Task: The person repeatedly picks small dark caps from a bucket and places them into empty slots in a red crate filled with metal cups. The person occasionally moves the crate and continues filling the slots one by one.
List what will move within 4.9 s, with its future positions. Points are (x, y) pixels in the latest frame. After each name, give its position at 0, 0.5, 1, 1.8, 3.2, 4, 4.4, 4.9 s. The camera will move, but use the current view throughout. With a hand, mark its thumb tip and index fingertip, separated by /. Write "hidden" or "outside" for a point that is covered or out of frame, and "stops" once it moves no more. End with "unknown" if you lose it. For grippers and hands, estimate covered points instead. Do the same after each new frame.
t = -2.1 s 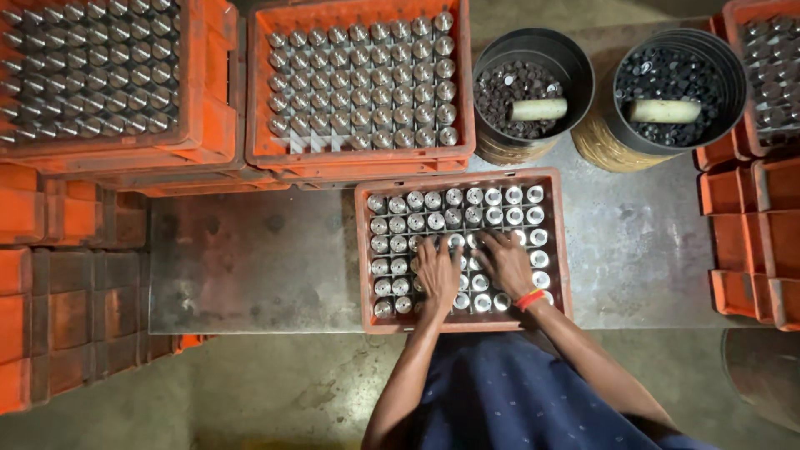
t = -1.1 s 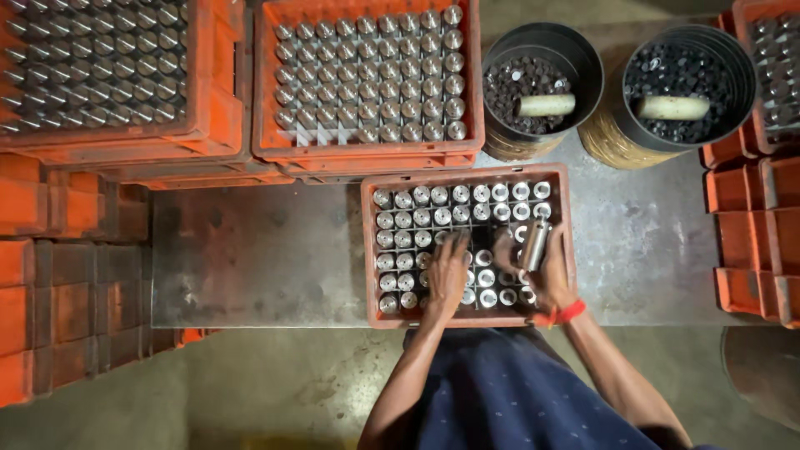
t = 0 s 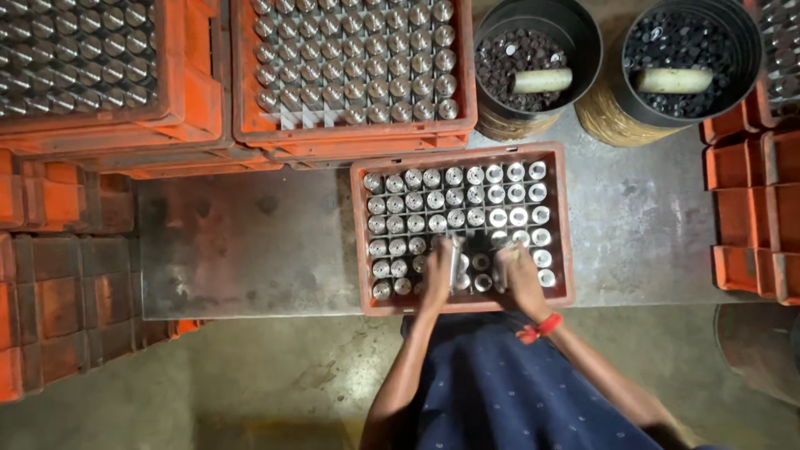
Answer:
shiny metal cup: (516, 191) (516, 191) (516, 191) (516, 191) hidden (517, 196) (546, 194) (517, 192)
left hand: (450, 242)/(463, 238) (466, 266)/(451, 257) (464, 267)/(453, 258) (463, 292)/(452, 281) (501, 168)/(483, 151) (491, 195)/(486, 179) (492, 191)/(476, 188) (494, 208)/(491, 195)
right hand: (494, 251)/(503, 239) (476, 271)/(479, 260) (490, 277)/(495, 260) (498, 293)/(497, 283) (499, 172)/(503, 156) (515, 200)/(514, 180) (560, 174)/(558, 165) (524, 219)/(520, 201)

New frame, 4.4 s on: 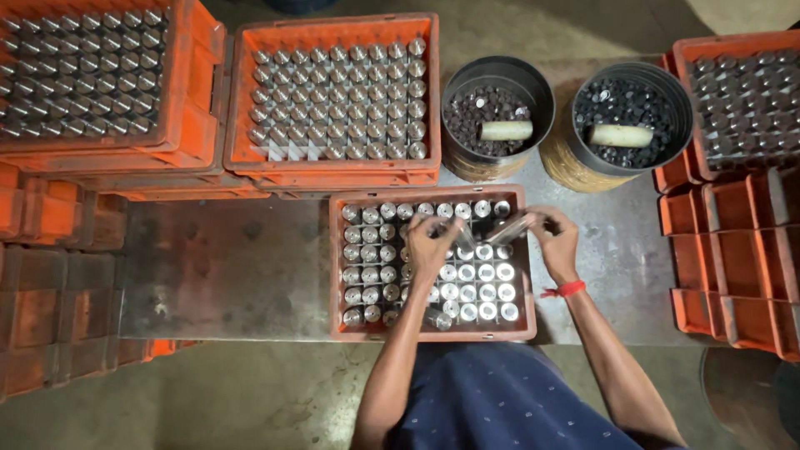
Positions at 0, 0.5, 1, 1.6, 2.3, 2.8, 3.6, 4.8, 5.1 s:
shiny metal cup: (510, 230) (484, 227) stops
shiny metal cup: (484, 252) (487, 251) (524, 251) (486, 249) stops
shiny metal cup: (488, 292) (488, 292) (488, 292) hidden hidden (490, 291) (526, 289) (495, 291) (487, 291)
left hand: (463, 226)/(449, 223) (466, 242)/(464, 230) (445, 239)/(452, 238) (473, 277)/(461, 265) (463, 293)/(467, 274) (442, 319)/(434, 304) (469, 285)/(464, 275) (468, 300)/(469, 294) (476, 325)/(480, 314)
right hand: (523, 212)/(523, 204) (493, 254)/(489, 237) (553, 231)/(533, 226) (487, 283)/(484, 262) (491, 295)/(493, 273) (484, 297)/(488, 286) (522, 283)/(519, 282) (513, 306)/(511, 301) (509, 324)/(502, 309)

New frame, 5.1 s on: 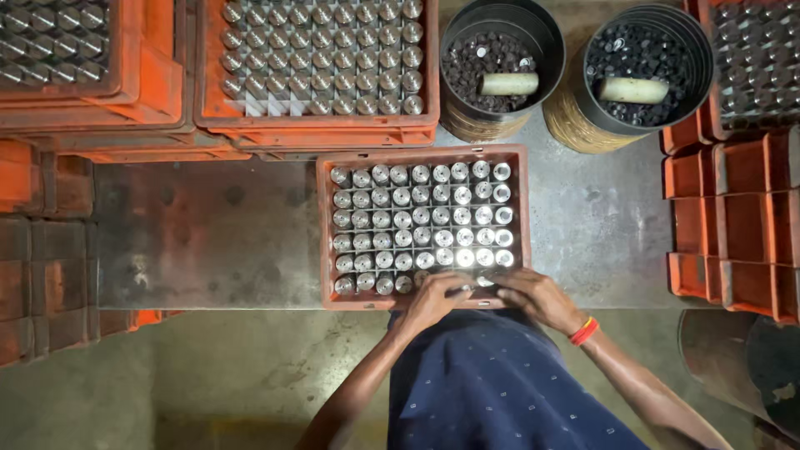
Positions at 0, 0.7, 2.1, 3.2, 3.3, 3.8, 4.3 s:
shiny metal cup: hidden hidden hidden hidden hidden (486, 212) (479, 195)
shiny metal cup: hidden hidden hidden hidden hidden (523, 257) (505, 245)
left hand: (471, 292)/(475, 280) (499, 256)/(495, 249) (486, 213)/(486, 206) (504, 218)/(501, 199) (508, 216)/(508, 199) (484, 184)/(504, 197) (488, 188)/(493, 179)
right hand: (506, 291)/(498, 275) (519, 290)/(512, 275) (504, 267)/(505, 252) (503, 237)/(510, 215) (496, 234)/(504, 216) (517, 253)/(519, 241) (506, 240)/(510, 225)

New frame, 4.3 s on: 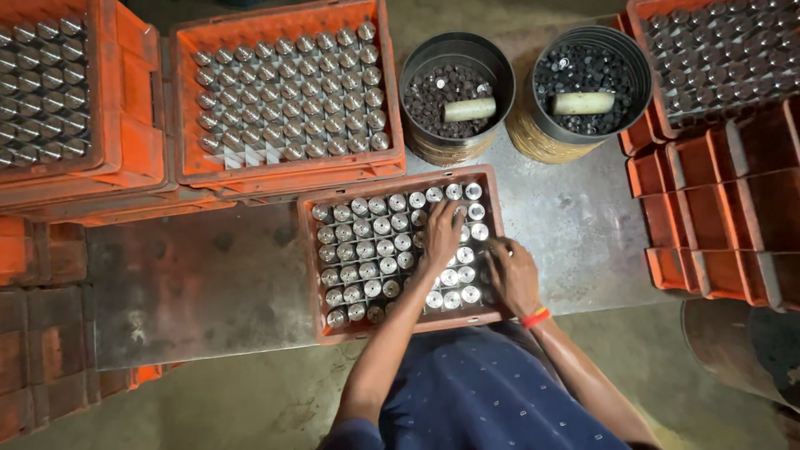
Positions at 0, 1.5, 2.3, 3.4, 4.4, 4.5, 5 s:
handful of small dark caps: hidden hidden hidden (471, 106) (340, 331) (329, 335) (328, 333)
left hand: (465, 207)/(468, 198) (434, 222)/(435, 212) (369, 342)/(366, 333) (348, 332)/(351, 326) (323, 318)/(335, 317) (309, 323)/(322, 321) (313, 322)/(325, 317)
right hand: (488, 255)/(490, 240) (492, 266)/(489, 247) (428, 129)/(430, 114) (473, 65)/(463, 75) (362, 290)/(358, 290) (363, 304)/(363, 292) (362, 298)/(357, 291)

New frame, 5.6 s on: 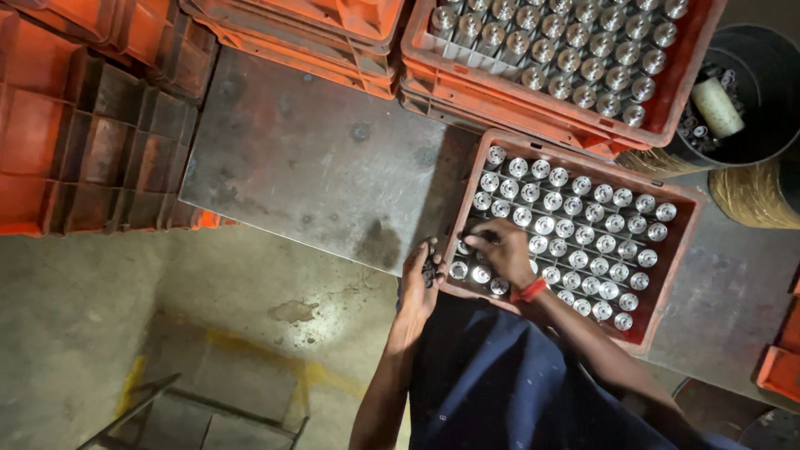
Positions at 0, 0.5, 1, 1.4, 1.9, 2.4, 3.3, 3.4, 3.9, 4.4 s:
handful of small dark caps: (430, 266) (442, 266) (444, 249) (445, 250) (446, 241) (469, 233) (455, 251) (465, 255) (448, 284) (465, 287)
left hand: (423, 246)/(434, 242) (437, 240)/(444, 240) (454, 227)/(455, 234) (446, 226)/(452, 224) (437, 224)/(451, 224) (474, 210)/(468, 197) (455, 231)/(460, 219) (470, 248)/(469, 231) (445, 261)/(452, 262) (462, 262)/(474, 266)
right hand: (468, 237)/(473, 226) (477, 229)/(476, 226) (488, 222)/(493, 207) (482, 194)/(483, 188) (490, 182)/(494, 180) (477, 237)/(469, 216) (489, 206)/(484, 195) (478, 251)/(473, 237) (475, 277)/(479, 272) (505, 283)/(506, 275)

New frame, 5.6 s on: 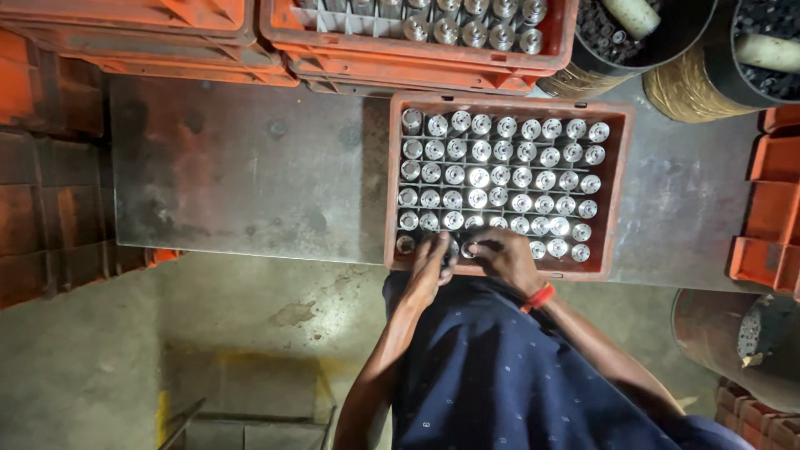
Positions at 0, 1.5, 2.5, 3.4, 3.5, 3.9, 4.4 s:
handful of small dark caps: (448, 254) (479, 249) (506, 251) (518, 252) (511, 248) hidden hidden
left hand: (444, 235)/(450, 247) (479, 232)/(493, 229) (512, 237)/(507, 228) (533, 241)/(533, 243) (526, 235)/(526, 237) (486, 234)/(478, 226) (437, 309)/(439, 302)
right hand: (475, 247)/(475, 238) (511, 242)/(515, 236) (549, 250)/(549, 236) (574, 262)/(577, 250) (573, 264)/(575, 253) (608, 174)/(609, 170) (543, 67)/(536, 47)

